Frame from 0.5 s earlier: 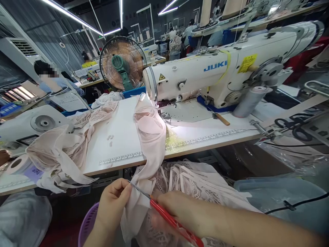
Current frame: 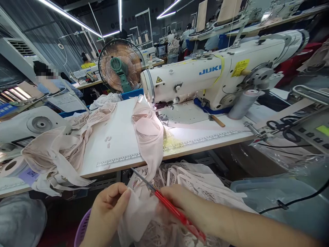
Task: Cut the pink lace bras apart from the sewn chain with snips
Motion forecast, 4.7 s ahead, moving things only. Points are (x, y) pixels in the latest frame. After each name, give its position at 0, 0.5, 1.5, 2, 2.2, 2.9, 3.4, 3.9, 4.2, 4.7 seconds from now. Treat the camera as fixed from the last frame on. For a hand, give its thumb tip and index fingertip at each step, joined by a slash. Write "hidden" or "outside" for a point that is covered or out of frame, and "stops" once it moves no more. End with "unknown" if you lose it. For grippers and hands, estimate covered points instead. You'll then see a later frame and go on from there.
red and yellow handled scissors: hidden (196, 212) (174, 200) (178, 200) (179, 204) (202, 211) (181, 166) (180, 172) (182, 181) (181, 184)
pink lace bra: (147, 223) (185, 239) (164, 228) (160, 224) (160, 228) (157, 211) (173, 207) (164, 200) (162, 199) (161, 200)
left hand: (132, 189)/(130, 199) (167, 217)/(165, 198) (144, 205)/(152, 201) unknown

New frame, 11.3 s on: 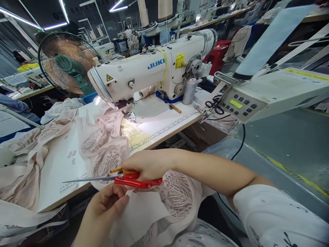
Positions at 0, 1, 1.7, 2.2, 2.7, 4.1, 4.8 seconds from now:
red and yellow handled scissors: (121, 178) (158, 197) (154, 199) (150, 200) (187, 167) (166, 202) (148, 168)
pink lace bra: (152, 209) (134, 221) (131, 221) (112, 241) (143, 228) (123, 231) (139, 208)
left hand: (129, 194)/(121, 202) (115, 191)/(115, 197) (117, 196)/(117, 205) (145, 223)/(143, 215) (110, 224)/(116, 216) (101, 204)/(93, 180) (134, 182)/(136, 170)
right hand: (133, 186)/(138, 178) (172, 203)/(172, 202) unknown

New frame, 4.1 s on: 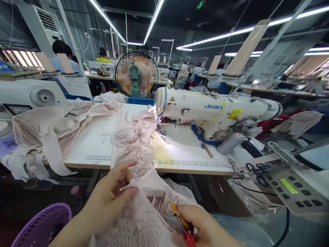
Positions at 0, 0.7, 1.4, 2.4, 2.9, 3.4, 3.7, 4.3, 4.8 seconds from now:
red and yellow handled scissors: (184, 228) (186, 186) (176, 197) (177, 194) (178, 198) (179, 201) (178, 203) (179, 201) (176, 204)
pink lace bra: (141, 223) (165, 214) (156, 210) (155, 212) (159, 224) (164, 226) stops
left hand: (133, 186)/(135, 164) (167, 188)/(167, 180) (161, 179)/(151, 189) (157, 179)/(150, 191) (154, 188)/(151, 200) (154, 191)/(148, 205) (155, 193)/(152, 205) (154, 192)/(154, 199) (155, 194)/(150, 207)
right hand: (177, 240)/(186, 235) (167, 185)/(175, 183) (171, 222)/(180, 203) (168, 204)/(182, 203) (179, 212)/(185, 203) (181, 210)/(186, 204) (179, 215)/(186, 208) (182, 213)/(186, 208) (179, 215)/(182, 206)

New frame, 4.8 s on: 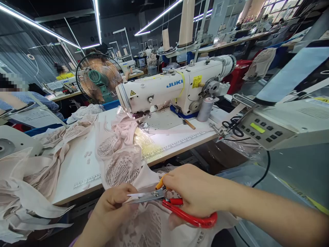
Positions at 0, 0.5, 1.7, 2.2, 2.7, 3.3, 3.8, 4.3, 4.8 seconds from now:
red and yellow handled scissors: (167, 197) (168, 195) (168, 196) (169, 197) (169, 199) (168, 200) (167, 200) (168, 187) (154, 194)
pink lace bra: (157, 228) (157, 227) (158, 228) (159, 228) (158, 228) (158, 229) (158, 230) (154, 227) (142, 233)
left hand: (138, 202)/(139, 215) (139, 198)/(141, 196) (139, 198)/(138, 206) (139, 197)/(137, 206) (139, 200)/(139, 209) (138, 198)/(136, 208) (142, 199)/(141, 209) (135, 196)/(135, 205) (130, 200)/(130, 194)
right hand: (171, 207)/(174, 196) (171, 206)/(175, 194) (173, 206)/(177, 194) (173, 205)/(175, 195) (171, 208)/(177, 198) (173, 207)/(175, 202) (168, 208)/(173, 199) (173, 190)/(175, 192) (145, 214)/(148, 201)

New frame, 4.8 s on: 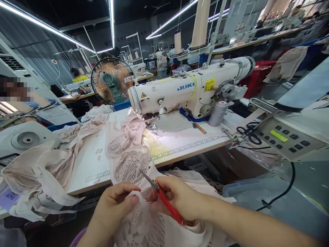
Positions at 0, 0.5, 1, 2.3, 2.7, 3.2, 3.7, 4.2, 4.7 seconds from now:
red and yellow handled scissors: (161, 193) (154, 196) (154, 196) (162, 218) (167, 206) (165, 197) (172, 186) (172, 189) (174, 187)
pink lace bra: (149, 228) (147, 229) (147, 227) (140, 238) (140, 236) (142, 226) (153, 220) stops
left hand: (139, 196)/(138, 190) (136, 196)/(133, 187) (133, 194)/(129, 192) unknown
right hand: (152, 211)/(155, 199) (148, 213)/(152, 199) (150, 211)/(152, 201) (163, 222)/(162, 218) (157, 223)/(157, 220) (156, 210)/(157, 206) (168, 204)/(176, 187) (170, 203)/(180, 191) (175, 197)/(180, 190)

